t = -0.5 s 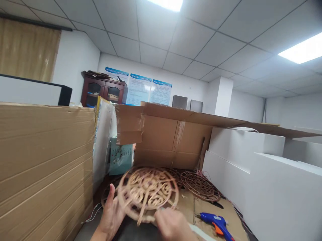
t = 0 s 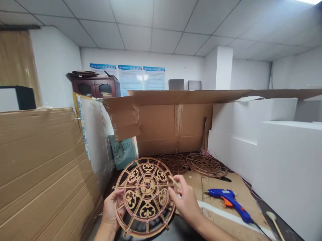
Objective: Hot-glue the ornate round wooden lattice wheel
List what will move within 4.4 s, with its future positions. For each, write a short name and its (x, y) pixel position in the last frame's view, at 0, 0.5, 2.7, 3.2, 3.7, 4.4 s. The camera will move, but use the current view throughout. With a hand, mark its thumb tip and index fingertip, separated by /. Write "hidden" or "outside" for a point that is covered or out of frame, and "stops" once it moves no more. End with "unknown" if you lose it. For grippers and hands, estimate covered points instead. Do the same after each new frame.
ornate round wooden lattice wheel: (146, 194) (149, 193) (145, 238) hidden hidden outside
blue hot glue gun: (228, 199) (228, 199) (228, 193) (194, 209) (184, 214) outside
left hand: (126, 189)/(129, 177) (131, 181)/(125, 178) outside/(100, 237) unknown
right hand: (170, 187)/(171, 183) (173, 179)/(172, 185) (234, 198)/(237, 206) (202, 230)/(200, 225) (186, 239)/(186, 233) outside

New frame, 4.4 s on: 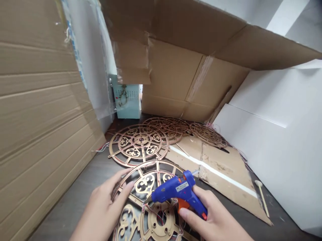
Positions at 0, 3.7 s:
ornate round wooden lattice wheel: (160, 216) (161, 205)
blue hot glue gun: (180, 191) (189, 186)
left hand: (135, 180)/(133, 169) (142, 187)/(128, 172)
right hand: (181, 211)/(181, 189) (189, 202)/(188, 187)

